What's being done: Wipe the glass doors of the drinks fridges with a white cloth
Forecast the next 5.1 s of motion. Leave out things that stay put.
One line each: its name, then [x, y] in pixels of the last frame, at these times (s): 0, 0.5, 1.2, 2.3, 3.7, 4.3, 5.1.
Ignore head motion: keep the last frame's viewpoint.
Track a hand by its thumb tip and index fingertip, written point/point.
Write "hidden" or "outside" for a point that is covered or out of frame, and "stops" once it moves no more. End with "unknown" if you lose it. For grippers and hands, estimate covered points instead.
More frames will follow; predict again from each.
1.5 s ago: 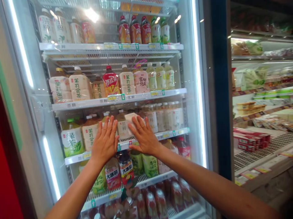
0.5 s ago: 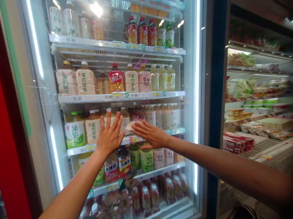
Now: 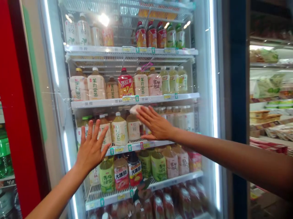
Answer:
white cloth: [136, 111] [123, 96] [137, 173] [158, 147] [192, 139] [162, 145] [144, 133]
left hand: [111, 143]/[109, 127] [105, 143]/[103, 127] [120, 167]/[115, 153] [132, 181]/[131, 169] [160, 162]/[165, 148] [153, 165]/[156, 151] [126, 159]/[125, 144]
right hand: [139, 141]/[135, 117] [120, 132]/[119, 104] [144, 197]/[137, 176] [148, 170]/[153, 153] [176, 157]/[187, 142] [158, 163]/[163, 144] [137, 158]/[142, 136]

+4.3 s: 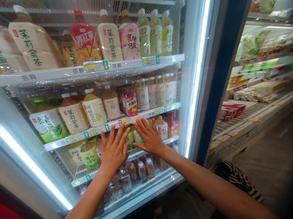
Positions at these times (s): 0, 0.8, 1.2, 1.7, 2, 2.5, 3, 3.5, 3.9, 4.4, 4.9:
white cloth: [137, 121] [112, 112] [107, 106] [97, 61] [88, 104] [82, 80] [170, 34] [161, 71] [171, 79] [182, 76] [167, 110]
left hand: [128, 142]/[129, 128] [97, 142]/[88, 128] [97, 144]/[88, 130] [96, 145]/[86, 131] [88, 134]/[74, 115] [87, 128]/[72, 107] [115, 114]/[109, 91] [150, 104]/[156, 78] [154, 105]/[162, 82] [150, 110]/[156, 89] [131, 134]/[133, 121]
right hand: [133, 139]/[136, 121] [109, 139]/[108, 115] [106, 137]/[103, 112] [102, 112]/[95, 77] [104, 131]/[81, 110] [99, 119]/[80, 90] [149, 75]/[164, 37] [157, 100]/[165, 69] [164, 105]/[174, 77] [161, 105]/[175, 81] [150, 132]/[164, 114]

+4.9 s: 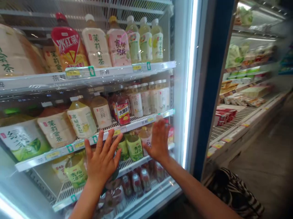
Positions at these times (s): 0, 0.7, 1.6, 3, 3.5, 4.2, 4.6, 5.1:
white cloth: [159, 120] [131, 138] [109, 162] [136, 135] [141, 135] [132, 150] [131, 160] [133, 158]
left hand: [120, 149]/[121, 135] [111, 166]/[110, 155] [90, 167]/[81, 156] [121, 168]/[121, 155] [121, 168]/[122, 156] [120, 167]/[121, 154] [121, 167]/[121, 155] [121, 166]/[122, 157]
right hand: [142, 144]/[156, 125] [122, 161]/[127, 145] [99, 188]/[103, 164] [127, 155]/[130, 142] [129, 153]/[135, 138] [128, 171]/[126, 154] [130, 177]/[126, 161] [131, 173]/[130, 161]

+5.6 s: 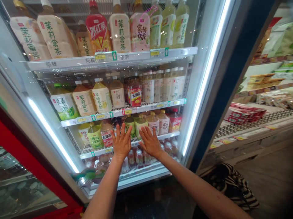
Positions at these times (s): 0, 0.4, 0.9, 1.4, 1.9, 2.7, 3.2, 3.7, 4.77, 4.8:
white cloth: [143, 130] [152, 131] [151, 130] [144, 130] [140, 123] [144, 136] [155, 130] [155, 131] [120, 101] [118, 98]
left hand: [129, 136]/[131, 126] [129, 135]/[131, 126] [129, 136]/[131, 127] [129, 136]/[131, 127] [129, 136]/[131, 127] [129, 136]/[131, 127] [132, 136]/[130, 127] [132, 136]/[130, 127] [110, 124]/[105, 113] [110, 124]/[105, 113]
right hand: [139, 139]/[140, 129] [146, 140]/[149, 130] [143, 140]/[147, 130] [137, 140]/[140, 130] [134, 138]/[136, 126] [139, 147]/[141, 136] [148, 139]/[153, 129] [149, 139]/[155, 129] [115, 123]/[117, 108] [113, 119]/[115, 102]

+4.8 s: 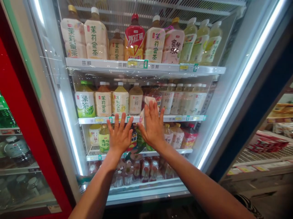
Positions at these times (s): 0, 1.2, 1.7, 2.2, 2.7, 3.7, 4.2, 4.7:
white cloth: [149, 103] [141, 132] [149, 136] [148, 137] [141, 135] [144, 118] [151, 107] [150, 105]
right hand: [138, 124]/[146, 108] [133, 150]/[137, 133] [141, 151]/[145, 134] [140, 152]/[144, 136] [134, 148]/[137, 134] [134, 135]/[140, 121] [139, 126]/[145, 112] [139, 125]/[147, 110]

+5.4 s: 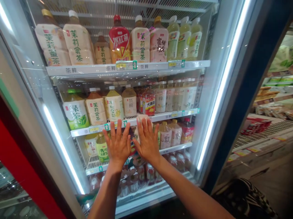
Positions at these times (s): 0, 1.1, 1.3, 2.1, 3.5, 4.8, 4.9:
white cloth: [143, 120] [140, 152] [149, 112] [151, 136] [170, 116] [114, 75] [106, 60]
left hand: [129, 136]/[129, 124] [128, 136]/[129, 124] [129, 136]/[129, 124] [129, 136]/[129, 124] [128, 136]/[130, 124] [125, 82]/[114, 56] [125, 82]/[125, 54]
right hand: [133, 139]/[139, 124] [137, 164]/[136, 150] [140, 134]/[144, 118] [142, 151]/[146, 138] [157, 135]/[168, 121] [137, 104]/[138, 69] [147, 96]/[151, 66]

